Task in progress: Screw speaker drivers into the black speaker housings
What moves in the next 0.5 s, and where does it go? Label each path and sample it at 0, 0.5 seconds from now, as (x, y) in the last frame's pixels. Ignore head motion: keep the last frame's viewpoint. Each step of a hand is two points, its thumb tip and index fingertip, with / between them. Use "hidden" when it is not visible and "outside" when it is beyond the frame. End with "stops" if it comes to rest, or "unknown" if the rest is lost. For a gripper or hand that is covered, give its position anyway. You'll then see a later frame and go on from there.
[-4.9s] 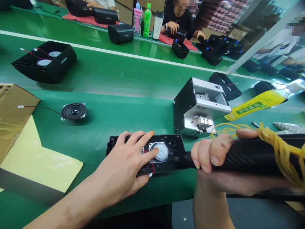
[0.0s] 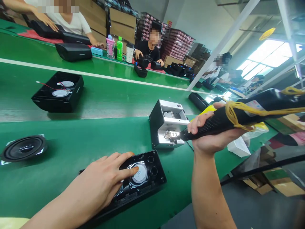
right hand: (265, 122)/(211, 108) (255, 129)/(209, 112)

